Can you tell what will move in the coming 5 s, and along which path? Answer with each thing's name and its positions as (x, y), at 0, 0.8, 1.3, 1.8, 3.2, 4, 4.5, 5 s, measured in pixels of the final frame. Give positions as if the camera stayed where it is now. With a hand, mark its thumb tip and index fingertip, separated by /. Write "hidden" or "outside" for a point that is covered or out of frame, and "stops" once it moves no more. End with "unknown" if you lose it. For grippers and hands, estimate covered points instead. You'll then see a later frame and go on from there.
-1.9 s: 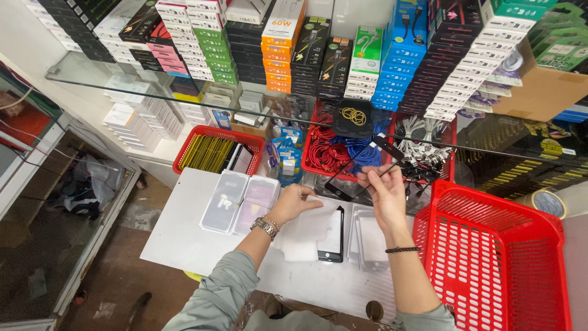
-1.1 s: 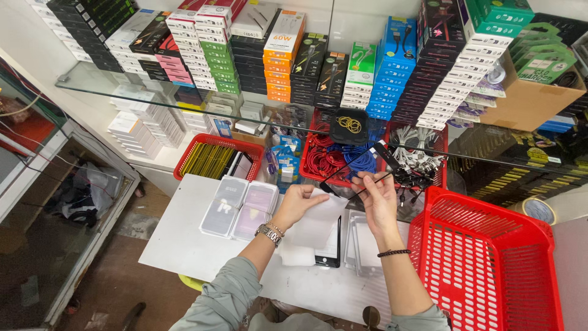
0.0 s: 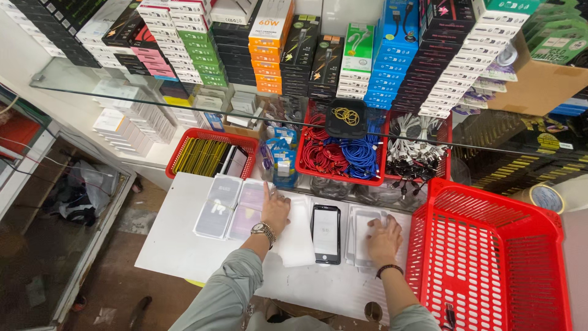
black screen protector with white printed backing: (325, 234) (346, 226) (363, 171) (348, 186) (378, 239) stops
clear black-framed screen protector: hidden hidden (348, 231) (348, 231) (340, 226) (341, 193) (373, 180) (363, 162)
translucent white sleeve: (297, 232) (301, 217) (323, 216) (316, 222) (378, 239) stops
translucent white sleeve: hidden hidden hidden hidden (301, 227) (307, 204) (327, 205) (325, 205)
left hand: (287, 222)/(285, 199) (298, 199)/(295, 193) (331, 205)/(322, 198) (329, 195)/(329, 195) (291, 206)/(292, 193) (308, 189)/(299, 192) (326, 187)/(327, 188) (334, 197)/(328, 194)
right hand: (369, 229)/(370, 217) (345, 222)/(355, 218) (362, 177)/(365, 166) (352, 184)/(355, 172) (316, 229)/(341, 214) (346, 201)/(344, 189) (375, 178)/(377, 170) (371, 163)/(372, 157)

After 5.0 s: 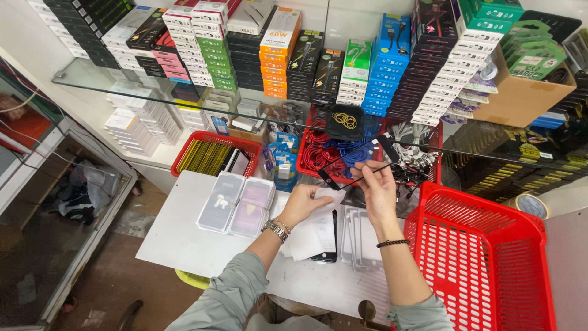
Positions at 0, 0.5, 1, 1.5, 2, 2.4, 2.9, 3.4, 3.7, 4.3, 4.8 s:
clear black-framed screen protector: (358, 164) (347, 176) (337, 213) (367, 242) (372, 242) (372, 242) (372, 242) (372, 242) (372, 242) hidden hidden
black screen protector with white printed backing: hidden hidden hidden (320, 238) (330, 234) (336, 235) (369, 166) (349, 187) (330, 214) (371, 241) (372, 240)
translucent white sleeve: (322, 207) (321, 212) (337, 213) (367, 243) (372, 242) (372, 242) (372, 242) (372, 242) (372, 242) hidden hidden
translucent white sleeve: hidden hidden hidden (298, 235) (300, 215) (303, 204) (316, 211) (323, 222) (327, 216) (371, 241) (372, 240)
left hand: (331, 200)/(326, 198) (333, 195)/(332, 198) (340, 185)/(339, 187) (290, 229)/(284, 208) (291, 198)/(289, 196) (301, 184)/(302, 184) (327, 205)/(319, 203) (331, 198)/(333, 200) (333, 190)/(335, 194) (290, 229)/(281, 207) (282, 207)/(283, 207)
right hand: (366, 168)/(368, 163) (356, 178)/(355, 173) (350, 204)/(358, 181) (358, 231)/(360, 222) (325, 236)/(344, 225) (334, 230)/(345, 224) (369, 175)/(376, 163) (358, 187)/(361, 171) (350, 186)/(349, 178) (364, 235)/(369, 219) (327, 236)/(342, 227)

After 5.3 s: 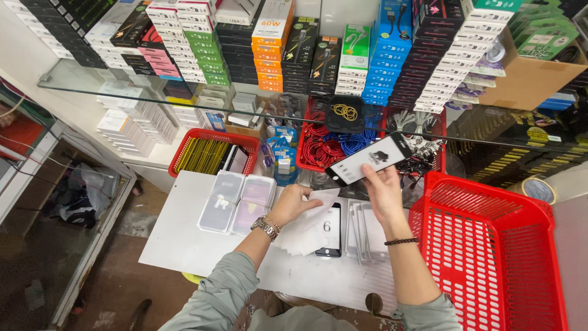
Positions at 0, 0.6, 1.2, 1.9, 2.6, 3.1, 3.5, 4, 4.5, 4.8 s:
black screen protector with rhino logo: (368, 159) (347, 176) (334, 213) (375, 236) (375, 236) (375, 236) (375, 236) (375, 236) hidden hidden
black screen protector marked 5D 6: (328, 230) (328, 230) (327, 230) (327, 229) (362, 178) (357, 169) (342, 184) (334, 224) (377, 228) (381, 231)
translucent white sleeve: (310, 214) (318, 213) (332, 213) (375, 236) (375, 236) (375, 236) (375, 236) (375, 236) hidden hidden
translucent white sleeve: hidden hidden hidden (306, 231) (311, 207) (331, 202) (323, 220) (333, 224) (377, 228) (381, 231)
left hand: (321, 203)/(316, 197) (324, 189)/(326, 193) (333, 179)/(335, 181) (291, 204)/(292, 195) (316, 200)/(308, 195) (331, 195)/(326, 194) (333, 189)/(333, 191) (339, 186)/(337, 189) (307, 215)/(297, 196) (295, 226)/(291, 201)
right hand: (366, 167)/(370, 157) (362, 165)/(367, 151) (341, 204)/(356, 180) (322, 229)/(343, 220) (367, 185)/(370, 180) (360, 178)/(364, 168) (367, 164)/(373, 145) (346, 201)/(346, 188) (377, 217)/(380, 202) (335, 227)/(345, 222)

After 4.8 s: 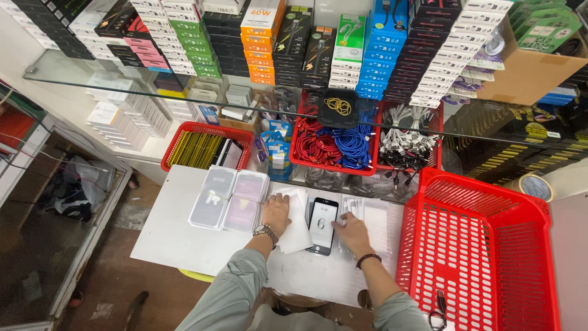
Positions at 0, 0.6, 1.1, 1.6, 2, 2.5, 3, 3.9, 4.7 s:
black screen protector marked 5D 6: (322, 226) (339, 220) (353, 166) (339, 183) (324, 213) (374, 229) stops
black screen protector marked 5D 6: hidden (322, 230) (322, 230) (322, 230) (322, 230) (322, 230) (324, 225) (371, 175) (358, 162)
translucent white sleeve: (294, 226) (304, 212) (321, 211) (313, 224) (324, 212) (374, 229) stops
translucent white sleeve: hidden hidden hidden hidden hidden (292, 222) (297, 213) (312, 202) (326, 206)
left hand: (290, 221)/(286, 196) (302, 194)/(298, 192) (332, 202)/(328, 191) (334, 198)/(331, 199) (333, 177)/(333, 179) (290, 223)/(282, 192) (299, 210)/(286, 190) (320, 186)/(319, 187) (338, 201)/(334, 197)
right hand: (330, 222)/(341, 218) (338, 217)/(348, 216) (356, 175)/(365, 157) (351, 178)/(352, 161) (332, 204)/(345, 175) (368, 223)/(370, 206) (318, 223)/(340, 211) (370, 178)/(368, 170) (359, 167)/(361, 156)

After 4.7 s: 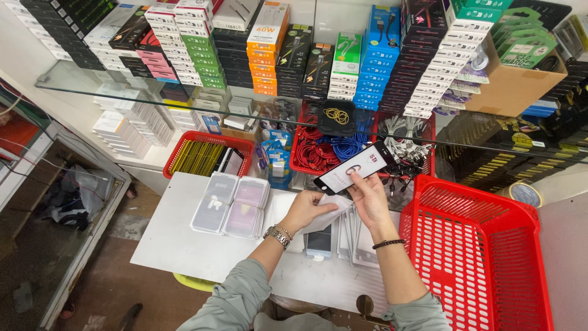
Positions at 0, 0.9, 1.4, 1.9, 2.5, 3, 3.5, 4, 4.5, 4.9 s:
black screen protector marked 5D 6: (356, 169) (319, 222) (369, 234) (370, 237) hidden hidden hidden hidden hidden hidden
translucent white sleeve: (324, 213) (319, 222) (369, 234) (370, 237) hidden hidden hidden hidden hidden hidden
stack of screen protectors in white sleeves: (360, 239) (360, 239) (360, 239) (360, 239) (363, 238) (355, 237) (365, 222) (359, 232) (358, 226) (325, 205)
left hand: (336, 208)/(332, 205) (324, 185)/(328, 187) (297, 218)/(290, 197) (289, 230)/(281, 191) (340, 230)/(334, 209) (364, 232)/(335, 227) (355, 232)/(350, 212) (351, 242)/(347, 202) (361, 230)/(347, 208) (326, 197)/(327, 194)
right hand: (356, 175)/(358, 164) (334, 193)/(335, 179) (369, 226)/(368, 213) (311, 240)/(338, 220) (364, 226)/(391, 228) (353, 231)/(372, 237) (360, 229)/(374, 217) (394, 232)/(375, 220) (384, 220)/(370, 218) (346, 192)/(353, 176)

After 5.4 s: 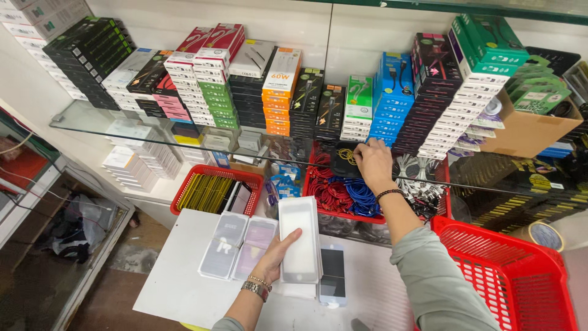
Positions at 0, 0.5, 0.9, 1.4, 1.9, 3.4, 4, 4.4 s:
stack of screen protectors in white sleeves: (300, 240) (309, 220) (325, 241) (354, 266) (382, 278) (401, 280) stops
yellow rubber band: hidden (350, 157) (350, 236) (349, 269) (384, 279) (401, 281) stops
left hand: (300, 230)/(303, 226) (304, 212)/(316, 211) (318, 229)/(333, 230) (359, 261)/(356, 254) (387, 275)/(368, 256) (307, 253)/(304, 249) (312, 272)/(315, 266) (328, 243)/(324, 242)
right hand: (356, 154)/(357, 152) (353, 161)/(352, 159) (360, 229)/(354, 235) (346, 273)/(336, 257) (418, 240)/(410, 236) (331, 263)/(349, 251) (320, 267)/(327, 273) (342, 261)/(340, 258)

